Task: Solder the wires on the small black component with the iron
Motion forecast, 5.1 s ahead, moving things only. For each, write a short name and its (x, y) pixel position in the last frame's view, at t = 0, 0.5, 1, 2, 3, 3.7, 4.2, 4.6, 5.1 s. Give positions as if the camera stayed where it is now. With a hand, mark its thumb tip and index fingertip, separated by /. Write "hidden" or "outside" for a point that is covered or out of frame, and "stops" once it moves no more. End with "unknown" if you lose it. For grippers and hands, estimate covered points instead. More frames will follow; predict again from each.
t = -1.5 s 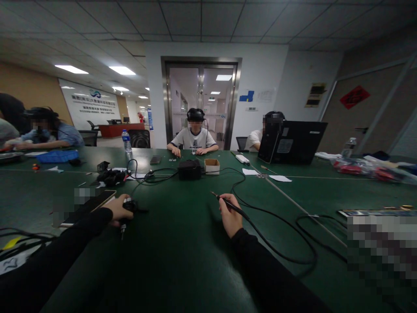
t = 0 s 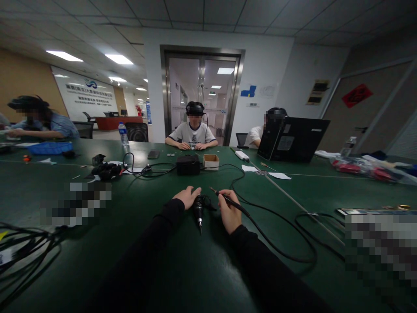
corded soldering iron: (229, 200) (227, 201) (219, 202) stops
right hand: (220, 194)/(220, 195) (217, 196)/(216, 196) (211, 198)/(211, 197) (208, 202)/(205, 199) stops

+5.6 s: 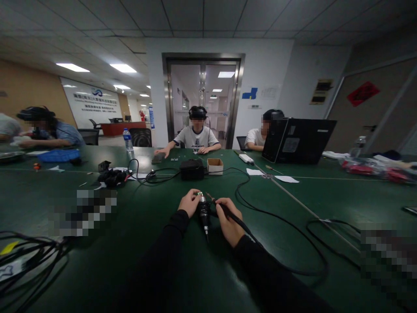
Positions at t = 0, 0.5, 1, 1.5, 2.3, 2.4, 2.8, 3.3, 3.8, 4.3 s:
black cylindrical component with metal tip: (204, 213) (204, 214) (192, 211) (130, 206) (151, 209) (153, 209) (165, 211) (201, 210) (204, 216) (203, 213)
corded soldering iron: (227, 210) (231, 212) (237, 214) (234, 213) (232, 213) (231, 213) (231, 212) (234, 211) (229, 212) (228, 213)
left hand: (200, 196)/(201, 194) (208, 207)/(200, 195) (196, 218)/(193, 198) (132, 209)/(129, 193) unknown
right hand: (218, 205)/(216, 204) (221, 204)/(219, 204) (226, 206)/(225, 206) (223, 207)/(223, 207) (222, 207)/(220, 206) (221, 206)/(220, 206) (221, 206)/(220, 205) (224, 204)/(223, 204) (219, 204)/(218, 203) (218, 207)/(216, 205)

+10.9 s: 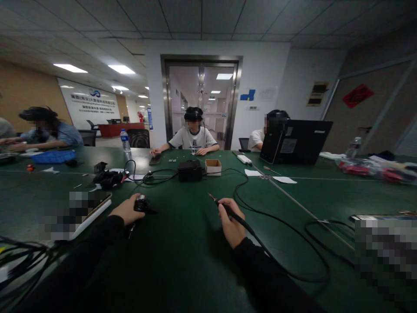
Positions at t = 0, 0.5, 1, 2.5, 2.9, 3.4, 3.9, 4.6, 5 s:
black cylindrical component with metal tip: (139, 209) (115, 209) (158, 211) (200, 219) stops
corded soldering iron: (230, 211) (229, 211) (228, 211) (228, 212) (225, 214) (220, 216) stops
left hand: (142, 213)/(140, 196) (117, 212)/(114, 197) (165, 215)/(158, 198) (199, 196)/(198, 202) (196, 199)/(196, 195) stops
right hand: (220, 204)/(219, 204) (219, 205)/(219, 205) (219, 205)/(218, 205) (219, 206)/(218, 205) (215, 209)/(214, 207) (211, 213)/(208, 210) stops

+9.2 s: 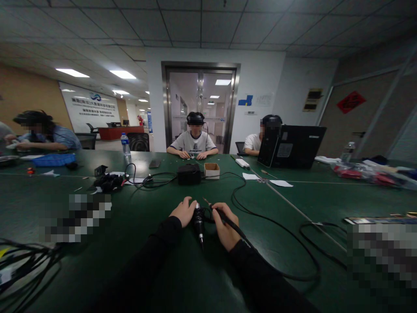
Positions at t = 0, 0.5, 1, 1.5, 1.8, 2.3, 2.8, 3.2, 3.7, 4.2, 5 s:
black cylindrical component with metal tip: (199, 220) (199, 219) (173, 218) (121, 223) (113, 225) (99, 229) (113, 230) (167, 219) (199, 216) stops
left hand: (196, 202)/(193, 200) (205, 224)/(198, 206) (176, 225)/(175, 205) (123, 228)/(124, 208) unknown

